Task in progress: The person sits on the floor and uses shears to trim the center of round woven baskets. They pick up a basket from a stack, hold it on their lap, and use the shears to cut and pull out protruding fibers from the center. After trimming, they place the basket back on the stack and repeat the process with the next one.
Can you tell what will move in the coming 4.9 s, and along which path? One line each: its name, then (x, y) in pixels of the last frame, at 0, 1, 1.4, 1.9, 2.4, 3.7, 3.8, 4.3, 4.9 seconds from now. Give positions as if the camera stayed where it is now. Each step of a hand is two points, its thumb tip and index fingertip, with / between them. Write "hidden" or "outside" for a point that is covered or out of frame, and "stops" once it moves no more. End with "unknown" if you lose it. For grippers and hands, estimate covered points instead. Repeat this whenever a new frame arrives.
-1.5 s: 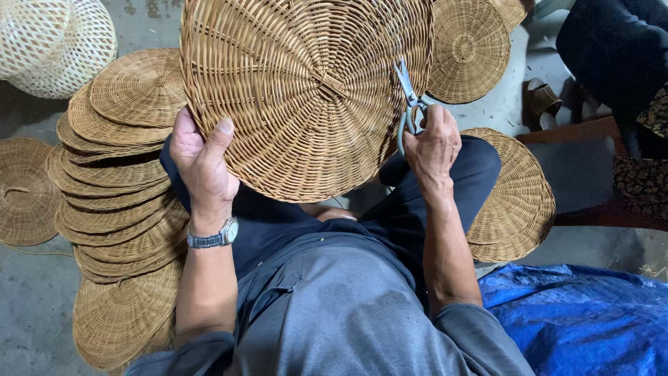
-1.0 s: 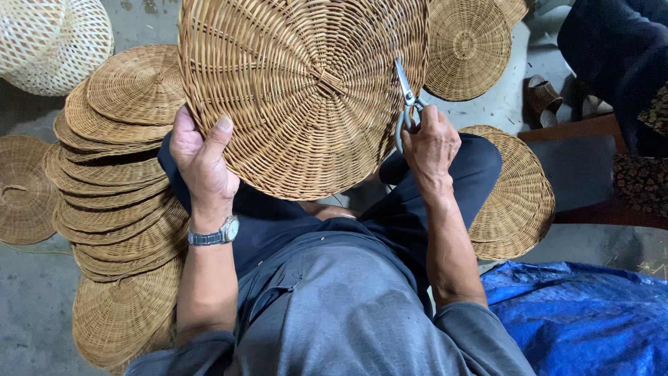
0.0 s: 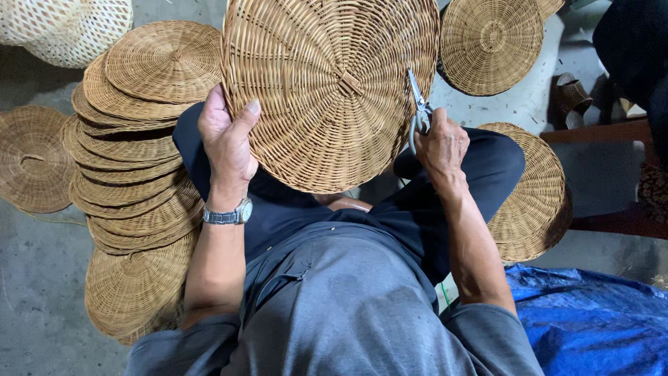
round woven wicker lid with loop handle: (338, 79) (347, 85) (367, 59) (367, 62) (334, 67) (332, 80) (331, 81) (335, 84) (358, 94)
metal shears with grey handles: (421, 109) (461, 94) (477, 112) (477, 118) (472, 123) (399, 109) (398, 109) (393, 108) (396, 122)
left hand: (257, 101)/(243, 74) (323, 146)/(333, 133) (325, 170)/(305, 128) (271, 124)/(285, 106) (246, 118)/(246, 93) (281, 150)/(272, 140) (284, 151)/(274, 141) (290, 154)/(281, 142) (310, 159)/(302, 148)
right hand: (416, 129)/(435, 124) (467, 95)/(426, 90) (454, 117)/(441, 97) (455, 127)/(445, 105) (451, 128)/(452, 117) (386, 134)/(413, 122) (384, 135)/(412, 124) (391, 130)/(412, 130) (394, 142)/(413, 138)

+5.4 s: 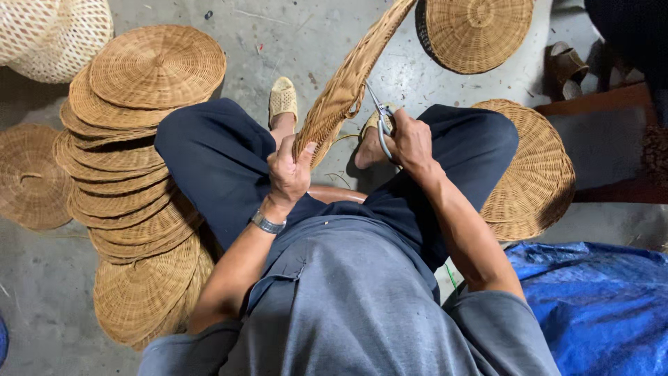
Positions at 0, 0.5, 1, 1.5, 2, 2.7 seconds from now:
round woven wicker lid with loop handle: (347, 84) (336, 86) (325, 79) (302, 67) (315, 86) (319, 91)
metal shears with grey handles: (381, 113) (388, 114) (399, 136) (391, 139) (380, 141) (382, 143)
left hand: (310, 142)/(305, 137) (304, 137)/(297, 131) (258, 128)/(253, 111) (209, 84)/(212, 55) (211, 36)/(215, 33) (210, 15)/(223, 24)
right hand: (380, 129)/(396, 123) (396, 125)/(406, 120) (387, 154)/(404, 143) (380, 168)/(390, 163) (380, 168)/(391, 169) (382, 169)/(394, 168)

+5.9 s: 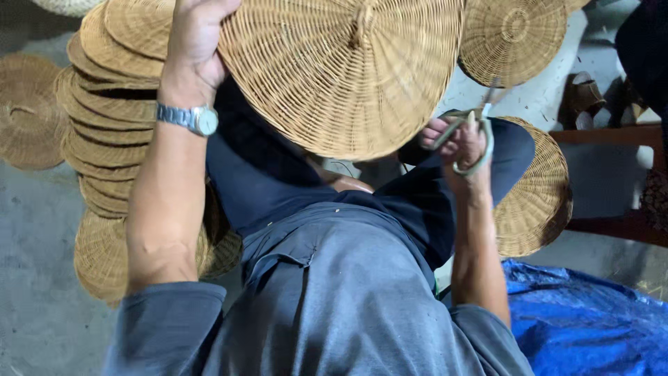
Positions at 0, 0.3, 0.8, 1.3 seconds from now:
round woven wicker lid with loop handle: hidden (351, 31) (371, 42) (368, 28)
metal shears with grey handles: (477, 117) (470, 101) (482, 99) (473, 94)
right hand: (467, 119)/(454, 120) (449, 108)/(444, 100) (453, 109)/(446, 91) (443, 105)/(440, 83)

